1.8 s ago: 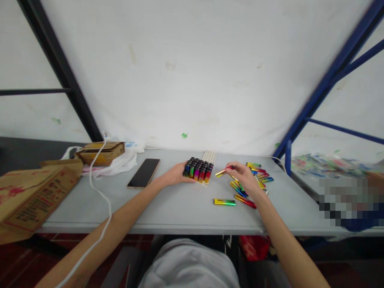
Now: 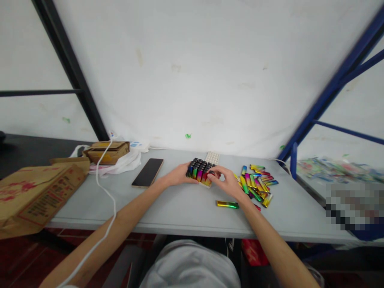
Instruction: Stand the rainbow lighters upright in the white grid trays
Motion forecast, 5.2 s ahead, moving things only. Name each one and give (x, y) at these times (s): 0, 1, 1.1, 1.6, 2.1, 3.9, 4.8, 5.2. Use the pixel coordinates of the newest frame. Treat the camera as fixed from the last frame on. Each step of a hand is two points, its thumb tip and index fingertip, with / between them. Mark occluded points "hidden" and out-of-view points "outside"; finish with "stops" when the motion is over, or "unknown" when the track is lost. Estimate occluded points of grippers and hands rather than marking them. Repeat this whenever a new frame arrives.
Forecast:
white grid tray full of lighters: (200, 172) (201, 172) (201, 171) (200, 162) (212, 156) stops
white grid tray: (212, 158) (212, 158) (212, 157) (232, 153) (233, 156) (204, 181) (213, 180) (214, 181)
red rainbow lighter: (209, 179) (210, 178) (210, 178) (208, 167) (220, 157) (220, 158) hidden hidden
gold rainbow lighter: hidden hidden hidden hidden hidden (235, 174) (222, 160) (220, 161)
left hand: (199, 183)/(200, 167) (198, 183)/(198, 166) (199, 183)/(198, 165) (199, 172)/(196, 158) (211, 165)/(207, 152) (195, 189)/(196, 173) (206, 191)/(205, 176) (207, 192)/(205, 174)
right hand: (209, 175)/(208, 174) (229, 166)/(227, 165) (218, 166)/(215, 162) (230, 157)/(230, 154) (235, 159)/(235, 157) (233, 174)/(235, 174) (219, 158)/(220, 162) (217, 157)/(216, 161)

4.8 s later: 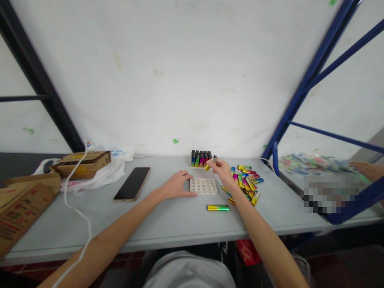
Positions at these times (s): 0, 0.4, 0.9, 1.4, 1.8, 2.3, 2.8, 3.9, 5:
gold rainbow lighter: (211, 164) (208, 165) (212, 167) (205, 171) (200, 175) (195, 174) stops
green rainbow lighter: hidden hidden hidden hidden hidden hidden (235, 180) (207, 161) (207, 171)
right hand: (208, 163)/(209, 166) (206, 162)/(205, 165) (207, 164)/(211, 175) unknown

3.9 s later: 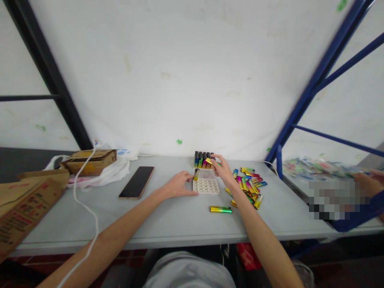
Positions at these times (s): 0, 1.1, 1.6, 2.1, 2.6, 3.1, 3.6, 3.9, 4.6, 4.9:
green rainbow lighter: (211, 162) (210, 172) (208, 173) (199, 174) (197, 177) stops
magenta rainbow lighter: hidden hidden hidden hidden hidden hidden (236, 175) (227, 167) (215, 170) (216, 171)
right hand: (211, 159)/(210, 157) (209, 164)/(211, 175) (208, 163)/(203, 169) (200, 170)/(201, 173) (198, 176)/(200, 176) (227, 168)/(228, 170) (234, 178)/(236, 175) (225, 165)/(226, 169) (209, 165)/(213, 175) (210, 166)/(213, 175)

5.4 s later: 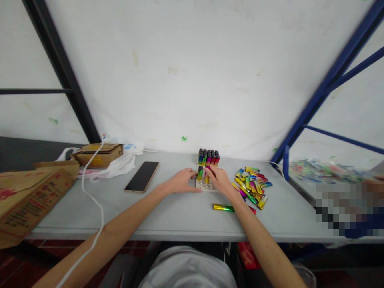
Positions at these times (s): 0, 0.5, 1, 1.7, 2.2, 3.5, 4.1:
green and yellow rainbow lighter: (224, 208) (224, 208) (225, 206) (220, 163) (220, 170) (203, 179) (200, 178)
right hand: (205, 168)/(208, 175) (199, 178)/(204, 179) (229, 209)/(227, 205) (223, 155)/(219, 158) (212, 165)/(217, 175) (201, 174)/(205, 181) (226, 165)/(228, 170)

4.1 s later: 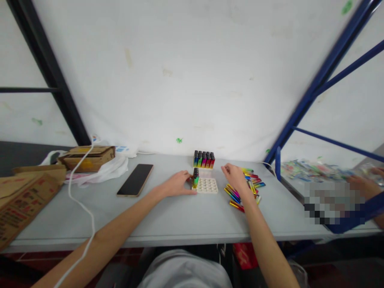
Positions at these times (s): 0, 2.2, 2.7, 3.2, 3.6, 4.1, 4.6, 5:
green rainbow lighter: hidden hidden hidden hidden hidden hidden (238, 177) (224, 167)

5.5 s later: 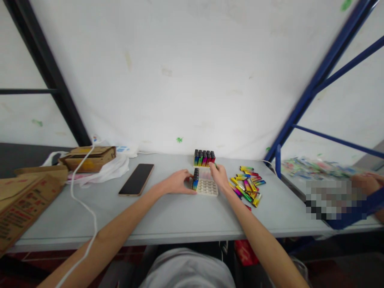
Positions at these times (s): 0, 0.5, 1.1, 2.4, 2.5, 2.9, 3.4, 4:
green rainbow lighter: (215, 167) (213, 167) (203, 176) (200, 173) stops
blue rainbow lighter: hidden hidden hidden (242, 170) (242, 166) (223, 157) (213, 168) hidden
right hand: (210, 162)/(213, 172) (208, 164)/(208, 171) (202, 174)/(204, 178) (238, 172)/(235, 172) (237, 166)/(236, 166) (228, 154)/(231, 156) (212, 170)/(211, 164) unknown

